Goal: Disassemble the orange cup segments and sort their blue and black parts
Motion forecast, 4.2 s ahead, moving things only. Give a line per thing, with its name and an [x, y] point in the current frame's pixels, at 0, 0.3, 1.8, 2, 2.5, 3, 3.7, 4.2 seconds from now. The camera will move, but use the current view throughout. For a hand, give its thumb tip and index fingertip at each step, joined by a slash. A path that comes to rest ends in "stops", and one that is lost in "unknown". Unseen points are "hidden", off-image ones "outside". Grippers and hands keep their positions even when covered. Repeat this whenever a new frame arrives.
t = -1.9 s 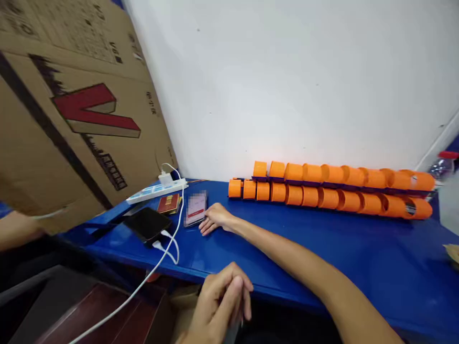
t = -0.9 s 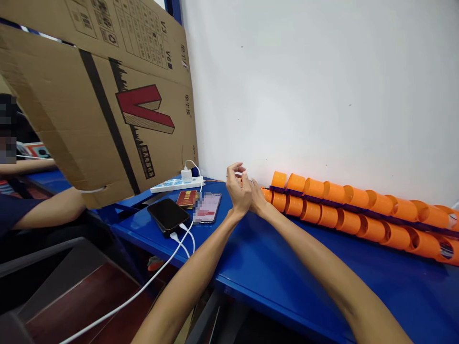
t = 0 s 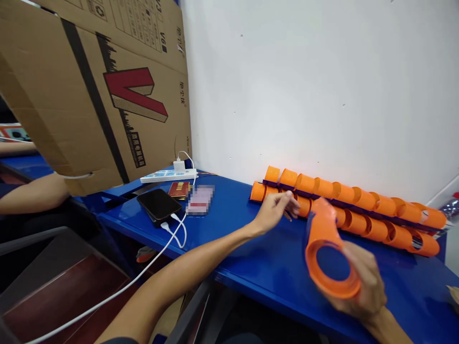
orange cup segment with black tip: [328, 253] [305, 258] [281, 223] [280, 227] [285, 235] [285, 244] [286, 246] [283, 245]
dark blue plastic plate: [308, 234] [283, 245] hidden hidden hidden hidden hidden hidden
left hand: [294, 189]/[299, 209] [277, 178]/[281, 194] [291, 194]/[294, 199] [292, 197]/[293, 202] [293, 205]/[287, 206] [293, 209]/[287, 213] [297, 209]/[297, 217] [288, 207]/[292, 209]
right hand: [318, 268]/[349, 251] [314, 294]/[315, 257] [296, 204]/[297, 205] [295, 206]/[296, 207] [294, 210]/[294, 212] [293, 221]/[293, 225] [293, 221]/[296, 232] [289, 217]/[292, 222]

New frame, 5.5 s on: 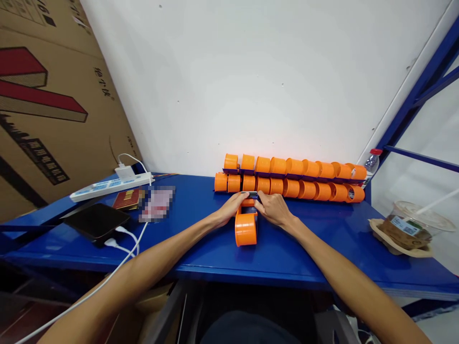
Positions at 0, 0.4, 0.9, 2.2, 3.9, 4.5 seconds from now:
orange cup segment with black tip: [246, 224] [245, 214] [252, 219] [249, 215] [181, 181] [182, 180]
left hand: [252, 192]/[256, 196] [244, 183]/[248, 187] [246, 188]/[247, 193] [244, 184]/[243, 195] unknown
right hand: [255, 199]/[257, 199] [252, 199]/[255, 206] [255, 201]/[258, 210] [284, 191]/[279, 187] [180, 175]/[187, 165] [231, 170]/[228, 160]

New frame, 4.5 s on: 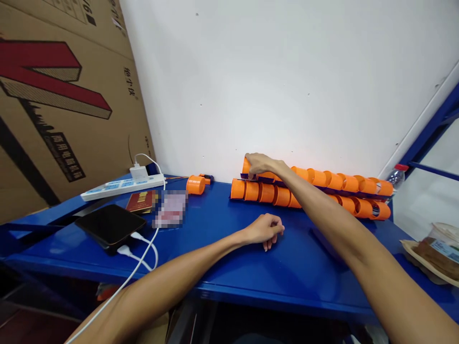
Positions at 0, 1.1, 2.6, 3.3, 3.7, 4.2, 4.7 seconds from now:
orange cup segment with black tip: [248, 166] [269, 223] [270, 219] [273, 223] [273, 224] [276, 225] [279, 201]
dark blue plastic plate: hidden hidden [338, 236] [336, 244] [331, 243] [334, 241] [334, 241]
left hand: [286, 228]/[282, 233] [269, 188]/[271, 191] [265, 190]/[271, 194] [272, 191]/[272, 195] [272, 192]/[271, 196] [272, 191]/[270, 203] [270, 195]/[273, 209]
right hand: [251, 178]/[248, 167] [274, 202]/[276, 205] [334, 219]/[331, 224] [325, 228]/[331, 233] [315, 243]/[317, 229] [311, 215]/[309, 210] [276, 224]/[269, 192]

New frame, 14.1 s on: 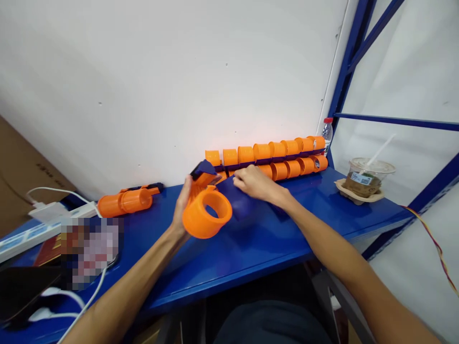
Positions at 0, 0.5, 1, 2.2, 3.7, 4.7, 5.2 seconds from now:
orange cup segment with black tip: [206, 205] [210, 207] [214, 209] [157, 198] [147, 194] [155, 193] [153, 193]
dark blue plastic plate: [247, 196] [279, 193] [278, 195] stops
left hand: [191, 168]/[215, 176] [201, 174]/[213, 178] [205, 175]/[217, 181] [249, 231]/[251, 225] [251, 230]/[254, 222] [248, 231]/[253, 227] [248, 232]/[255, 227]
right hand: [236, 177]/[238, 185] [279, 175]/[275, 177] [274, 177]/[273, 177] [161, 210]/[159, 198] [154, 204]/[154, 185] [163, 203]/[157, 187] [159, 204]/[157, 187]

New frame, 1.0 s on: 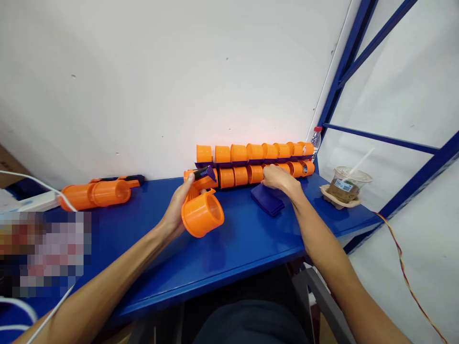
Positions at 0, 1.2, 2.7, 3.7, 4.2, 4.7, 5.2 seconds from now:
orange cup segment with black tip: [202, 207] [133, 192] [124, 188] [135, 186] [132, 187] stops
left hand: [197, 171]/[208, 178] [238, 231]/[239, 225] [240, 230]/[243, 223] [236, 231]/[241, 228] [236, 232]/[243, 227] unknown
right hand: [265, 179]/[264, 178] [141, 206]/[139, 193] [134, 198]/[135, 177] [144, 198]/[139, 181] [139, 199]/[137, 180] [132, 169]/[134, 153] [206, 167]/[200, 149]

